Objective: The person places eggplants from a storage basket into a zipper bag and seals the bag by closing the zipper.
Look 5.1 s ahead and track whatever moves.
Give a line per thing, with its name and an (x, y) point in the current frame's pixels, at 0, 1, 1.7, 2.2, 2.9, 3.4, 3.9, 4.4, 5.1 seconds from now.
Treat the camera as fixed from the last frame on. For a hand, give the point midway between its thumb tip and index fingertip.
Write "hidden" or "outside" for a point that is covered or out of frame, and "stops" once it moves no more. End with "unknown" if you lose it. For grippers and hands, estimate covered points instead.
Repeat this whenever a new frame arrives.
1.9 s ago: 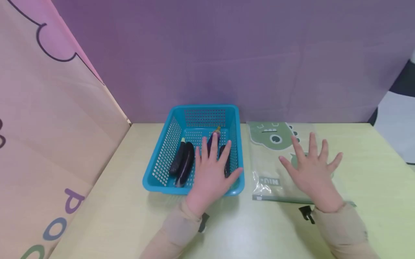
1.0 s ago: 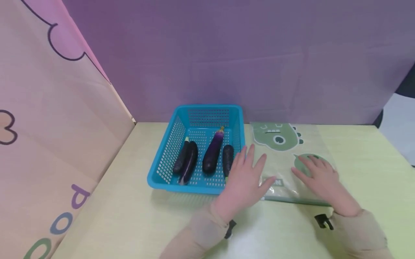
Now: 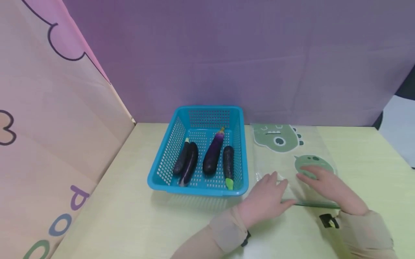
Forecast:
left hand: (291, 190) (278, 199) (271, 193) (273, 193) (270, 193) (274, 189) (280, 176) (280, 170) (278, 168)
right hand: (299, 170) (292, 180) (288, 193) (291, 193) (294, 190) (293, 186) (296, 175) (298, 168) (296, 161)

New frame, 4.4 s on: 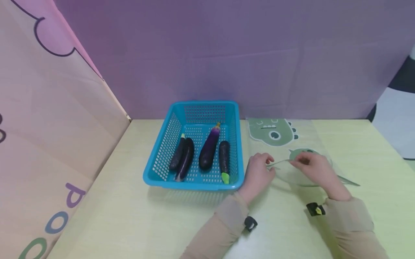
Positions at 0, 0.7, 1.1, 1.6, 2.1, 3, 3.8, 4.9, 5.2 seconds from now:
left hand: (275, 164) (273, 162) (273, 161) (271, 161) (271, 161) (274, 161) (284, 158) (265, 144) (261, 137)
right hand: (293, 162) (290, 155) (288, 154) (303, 159) (320, 161) stops

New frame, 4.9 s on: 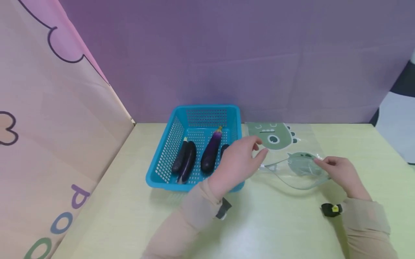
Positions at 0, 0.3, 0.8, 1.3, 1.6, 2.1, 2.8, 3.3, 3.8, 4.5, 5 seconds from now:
left hand: (265, 147) (261, 140) (253, 133) (242, 133) (238, 139) (235, 144) (229, 152) (227, 157) (229, 159) (231, 157) (232, 154)

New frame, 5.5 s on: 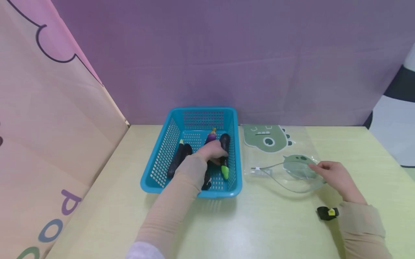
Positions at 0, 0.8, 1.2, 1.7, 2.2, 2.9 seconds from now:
dark eggplant with bright green stem: (224, 154) (226, 143) (227, 137) (229, 132) (236, 129) (242, 127)
left hand: (228, 153) (226, 142) (227, 136) (228, 129) (234, 127) (241, 125)

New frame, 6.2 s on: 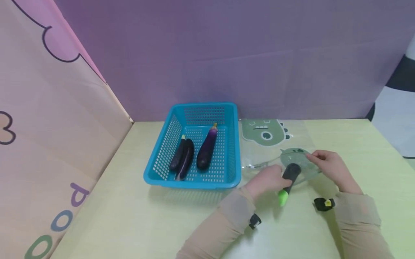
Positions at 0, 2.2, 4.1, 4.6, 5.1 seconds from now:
dark eggplant with bright green stem: (289, 181) hidden (300, 170) (299, 168) (299, 166)

